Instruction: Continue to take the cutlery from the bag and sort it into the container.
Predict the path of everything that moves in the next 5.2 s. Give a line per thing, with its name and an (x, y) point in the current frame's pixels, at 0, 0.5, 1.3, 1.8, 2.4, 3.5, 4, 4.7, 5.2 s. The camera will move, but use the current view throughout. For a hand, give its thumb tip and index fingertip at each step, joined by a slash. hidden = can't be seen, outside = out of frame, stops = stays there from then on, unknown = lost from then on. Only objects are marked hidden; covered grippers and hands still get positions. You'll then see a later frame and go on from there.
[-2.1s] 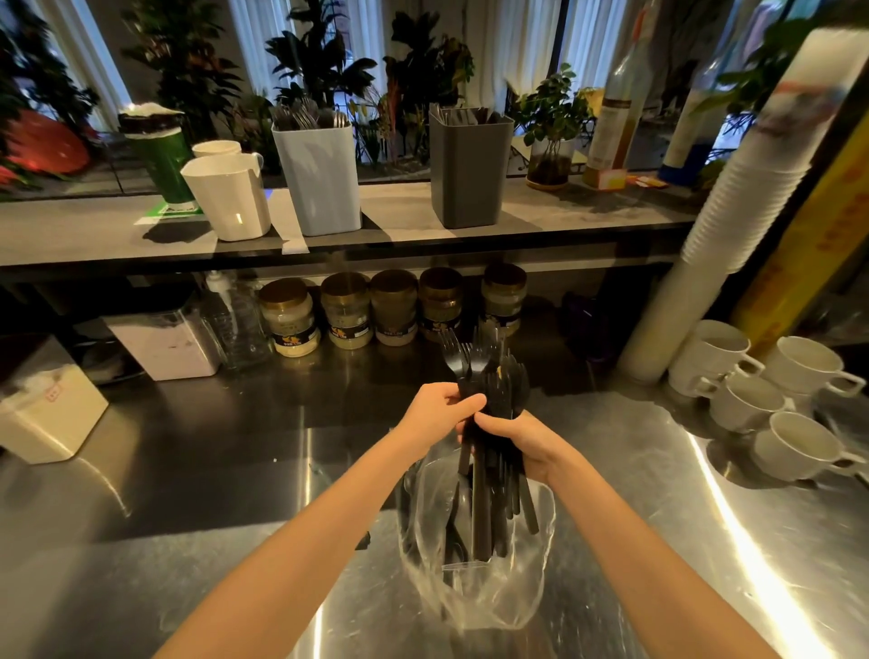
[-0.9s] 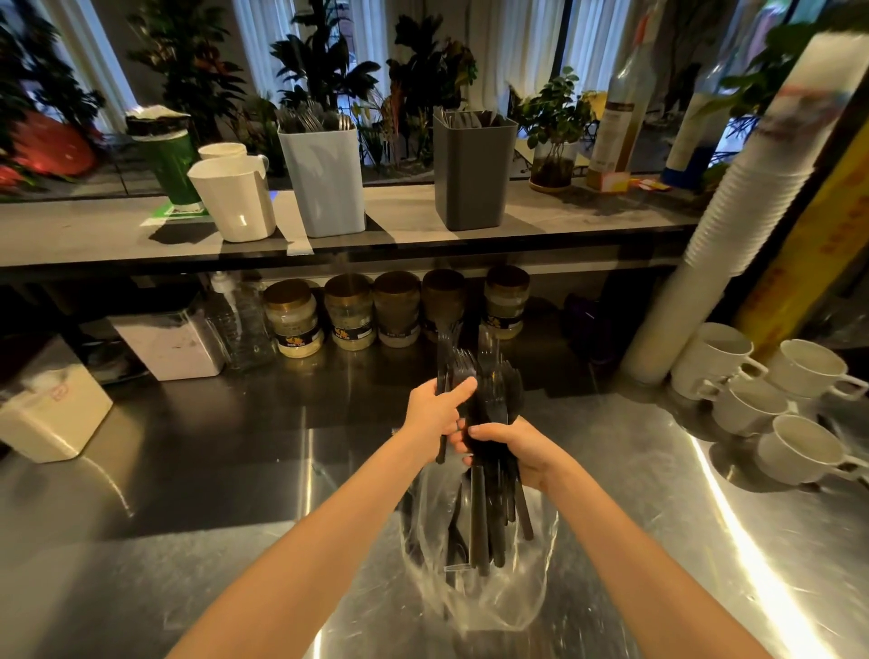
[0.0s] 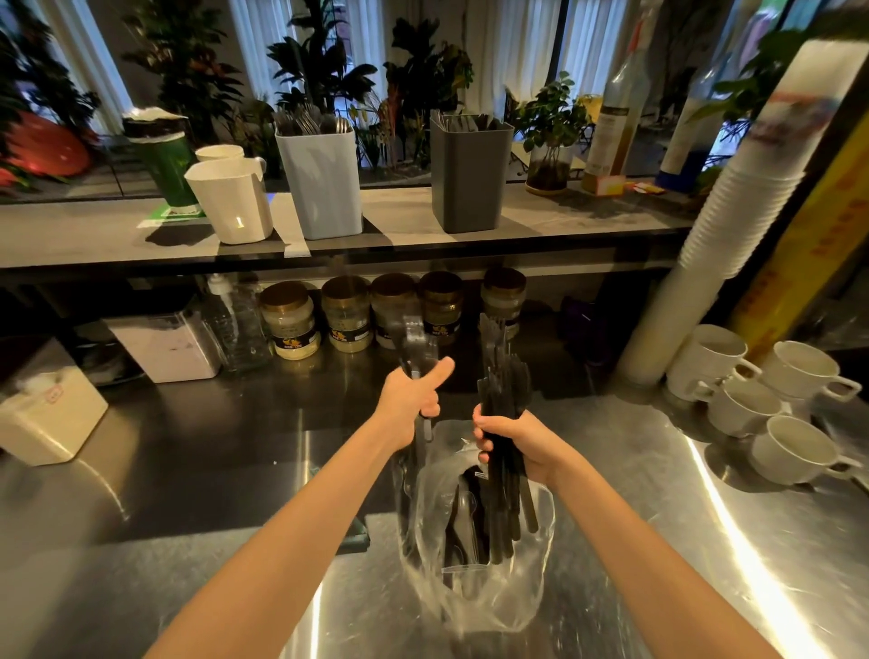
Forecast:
bunch of black plastic forks: (418, 378) (436, 396) (441, 406) (430, 405) (452, 400) (426, 378) (429, 358) (425, 354) (417, 344)
bunch of black plastic knives: (502, 435) (494, 441) (494, 442) (500, 438) (485, 437) (501, 437) (470, 466) (473, 449) (466, 448)
left hand: (450, 365)/(439, 374) (457, 378)/(456, 385) (465, 376)/(464, 391) (447, 373)/(442, 379) (485, 384)/(475, 379) (426, 341)/(439, 348) (429, 324)/(424, 330) (450, 344)/(451, 340) (437, 328)/(440, 325)
right hand: (468, 422)/(472, 424) (467, 413)/(462, 426) (472, 412)/(455, 421) (472, 411)/(468, 414) (456, 431)/(458, 415) (477, 405)/(478, 410) (450, 406)/(431, 422) (443, 408)/(437, 419) (461, 385)/(441, 386)

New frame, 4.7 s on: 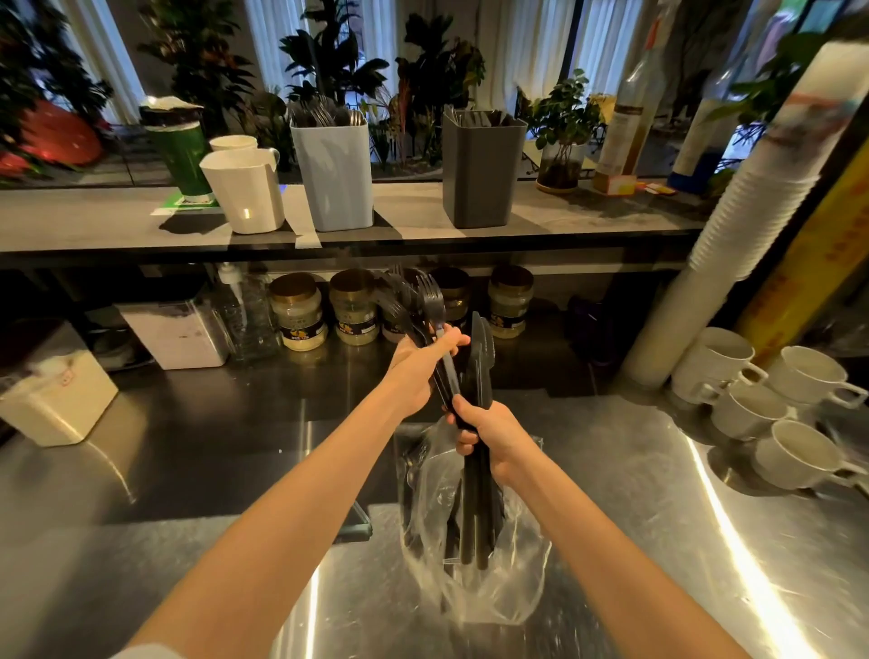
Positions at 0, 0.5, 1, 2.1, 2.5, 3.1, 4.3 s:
bunch of black plastic forks: (433, 347) (425, 337) (437, 350) (449, 391) (452, 376) (463, 326) (348, 54)
bunch of black plastic knives: (478, 442) (471, 441) (498, 398) (489, 385) (495, 379) (494, 333) (390, 60)
left hand: (458, 337)/(459, 334) (446, 321)/(449, 319) (460, 360)/(463, 362) (468, 415)/(484, 403) (482, 381)/(494, 381) (484, 320)/(478, 331) (366, 83)/(372, 92)
right hand: (449, 400)/(443, 412) (467, 379)/(448, 379) (481, 346)/(470, 358) (446, 368)/(455, 380) (457, 347)/(454, 356) (460, 293)/(457, 304) (349, 28)/(350, 43)

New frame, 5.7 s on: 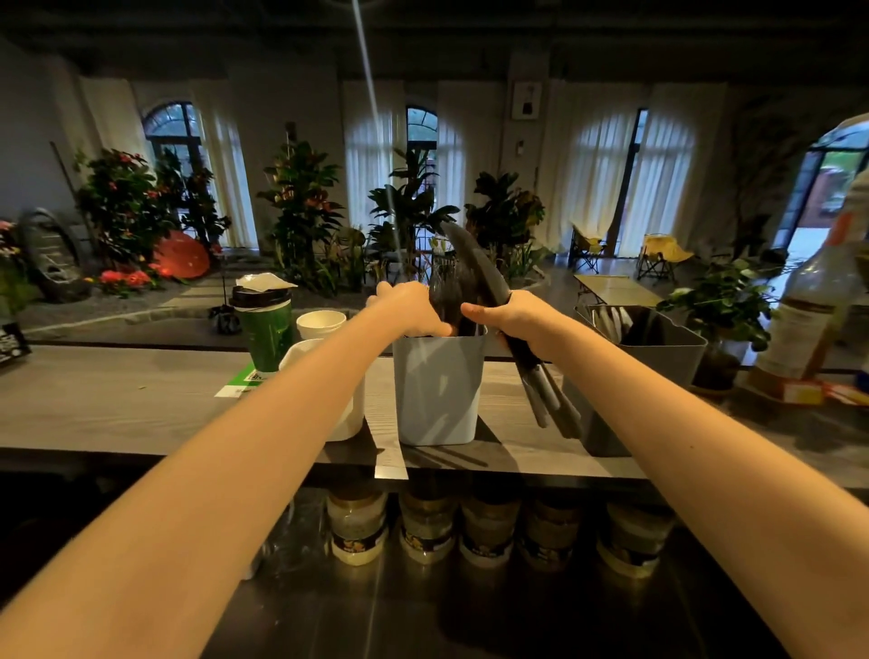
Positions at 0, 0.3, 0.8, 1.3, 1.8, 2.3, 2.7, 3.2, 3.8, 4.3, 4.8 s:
bunch of black plastic knives: (509, 323) (534, 320) (575, 405) (653, 606) outside outside outside outside outside (649, 484) (713, 346)
left hand: (453, 328)/(418, 319) (464, 286)/(454, 243) (526, 377)/(554, 442) (597, 644)/(641, 653) outside/(600, 655) (673, 626)/(627, 554) (663, 630)/(616, 564) (595, 574)/(588, 575) (616, 540)/(579, 507) (708, 484)/(659, 495) (728, 301)/(727, 321)
right hand: (458, 309)/(478, 320) (491, 282)/(490, 301) (555, 352)/(533, 343) (600, 559)/(588, 543) outside outside outside outside outside (653, 561)/(660, 523) (705, 372)/(685, 370)

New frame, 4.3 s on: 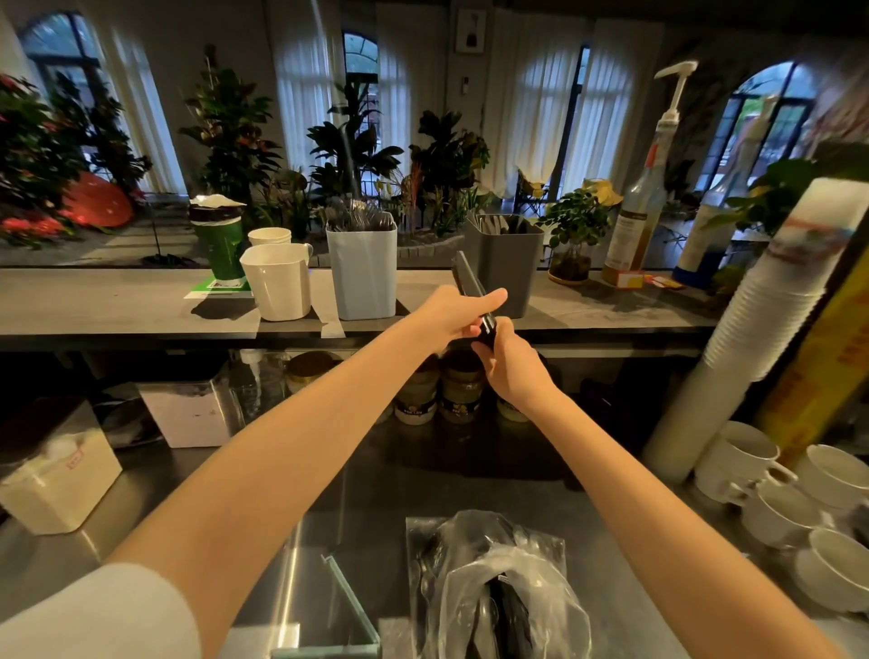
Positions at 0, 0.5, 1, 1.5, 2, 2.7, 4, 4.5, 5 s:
clear plastic bag: (494, 598) (494, 598) (494, 598) (494, 598) (494, 598) (494, 598) (506, 623) (512, 638) (514, 642)
bunch of black plastic knives: (478, 302) (510, 216) (512, 149) (497, 215) (507, 220) hidden hidden hidden hidden
bunch of black plastic cutlery, mostly forks: (500, 622) (500, 622) (500, 622) (500, 622) (500, 622) (500, 622) outside outside (507, 650)
left hand: (503, 294)/(486, 310) (520, 190)/(516, 201) (521, 122)/(510, 112) (503, 223)/(469, 222) (508, 199)/(496, 211) (484, 508)/(480, 539) (545, 628)/(492, 617) (540, 640)/(507, 636) (516, 631)/(521, 638)
right hand: (477, 340)/(487, 327) (507, 232)/(496, 232) (505, 164)/(498, 158) (490, 221)/(514, 233) (518, 203)/(515, 208) (493, 520)/(493, 543) (561, 657)/(533, 626) (563, 657)/(530, 619) (524, 610)/(530, 630)

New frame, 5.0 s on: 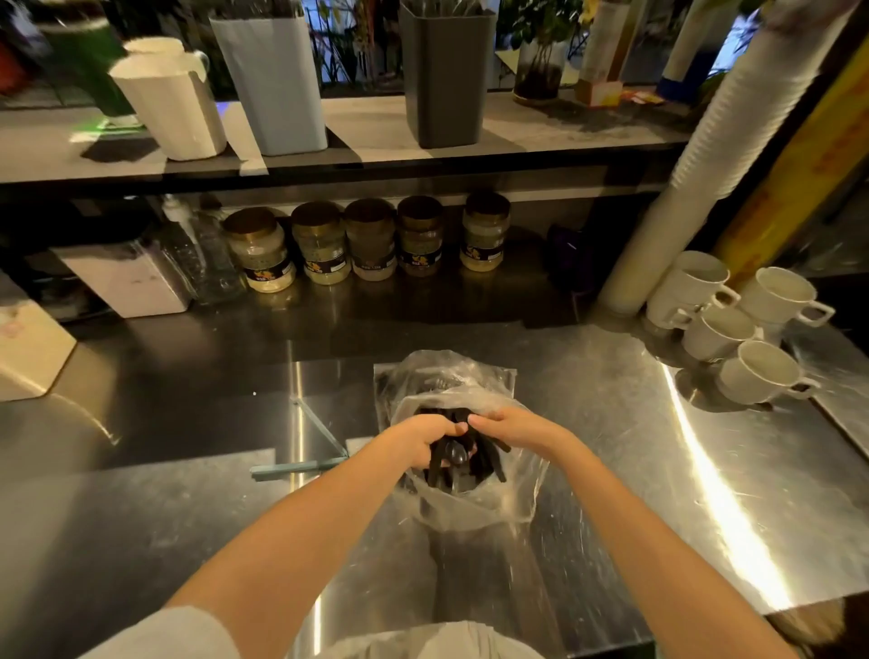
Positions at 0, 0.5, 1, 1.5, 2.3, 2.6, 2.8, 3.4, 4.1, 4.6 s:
bunch of black plastic cutlery, mostly forks: (455, 450) (440, 454) (435, 457) (402, 457) (398, 442) (396, 445) (387, 453) (353, 468) (323, 437) (335, 365)
small bunch of black plastic knives: hidden hidden hidden (468, 482) (464, 468) (467, 471) (480, 474) (523, 512) (557, 460) (514, 369)
left hand: (463, 436)/(468, 441) (457, 437)/(457, 456) (449, 452)/(453, 459) (417, 458)/(417, 471) (412, 443)/(411, 455) (410, 451)/(411, 463) (409, 456)/(409, 472) (359, 480)/(360, 498) (324, 465)/(341, 461) (355, 376)/(356, 387)
right hand: (469, 419)/(477, 436) (466, 378)/(461, 401) (453, 386)/(453, 406) (439, 388)/(445, 401) (449, 428)/(466, 438) (450, 456)/(447, 469) (456, 466)/(463, 474) (488, 517)/(485, 533) (536, 466)/(533, 488) (504, 367)/(481, 374)

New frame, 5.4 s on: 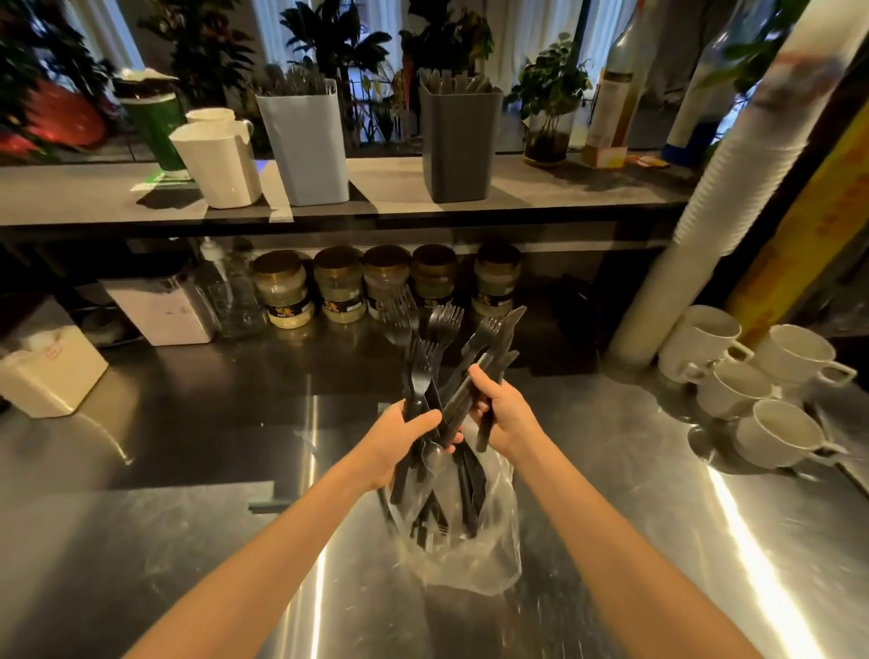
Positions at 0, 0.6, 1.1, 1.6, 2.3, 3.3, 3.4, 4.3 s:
bunch of black plastic cutlery, mostly forks: (422, 401) (407, 397) (389, 387) (401, 395) (378, 381) (419, 405) (423, 406) (423, 414)
small bunch of black plastic knives: (489, 380) (493, 371) (491, 368) (472, 364) (492, 354) (487, 385) (491, 383) (492, 401)
left hand: (439, 418)/(451, 417) (426, 395)/(417, 397) (409, 399)/(413, 400) (424, 412)/(434, 414) (400, 389)/(409, 386) (441, 435)/(455, 430) (445, 433)/(462, 430) (442, 425)/(462, 432)
right hand: (467, 371)/(464, 374) (474, 360)/(472, 362) (489, 348)/(485, 354) (440, 356)/(438, 360) (493, 331)/(476, 350) (458, 372)/(460, 377) (463, 374)/(464, 382) (482, 377)/(456, 374)

